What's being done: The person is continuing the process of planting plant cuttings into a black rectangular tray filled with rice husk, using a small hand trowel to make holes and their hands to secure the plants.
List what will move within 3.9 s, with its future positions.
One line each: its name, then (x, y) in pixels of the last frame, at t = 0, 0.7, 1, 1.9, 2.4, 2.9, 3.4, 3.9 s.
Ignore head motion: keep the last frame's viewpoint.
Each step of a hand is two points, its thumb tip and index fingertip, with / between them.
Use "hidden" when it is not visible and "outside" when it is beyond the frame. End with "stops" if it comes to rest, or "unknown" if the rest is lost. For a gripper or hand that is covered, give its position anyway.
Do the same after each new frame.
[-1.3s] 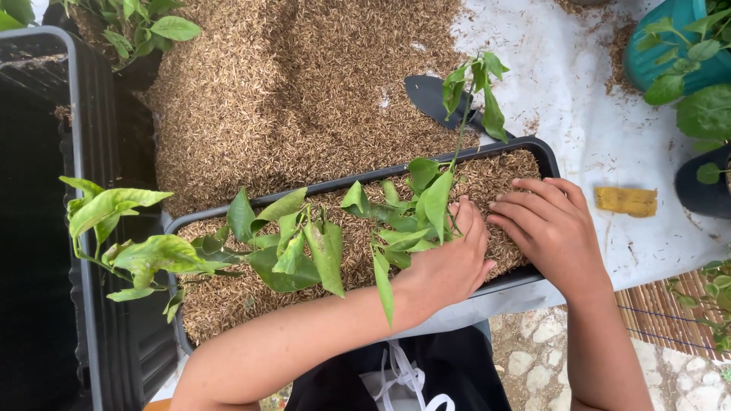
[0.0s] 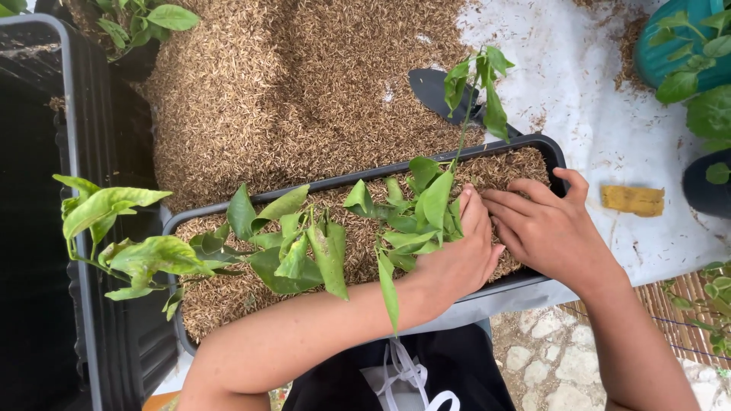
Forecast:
left hand: (505, 248)/(481, 199) (507, 247)/(483, 201) (513, 254)/(484, 202) (516, 253)/(482, 203) (512, 250)/(477, 198) (516, 257)/(476, 200) (516, 256)/(476, 199) (523, 255)/(481, 202)
right hand: (496, 215)/(486, 200) (499, 210)/(486, 200) (516, 210)/(513, 218) (513, 219)/(509, 218) (507, 221)/(496, 208) (505, 206)/(524, 209) (495, 210)/(507, 208) (501, 196)/(520, 220)

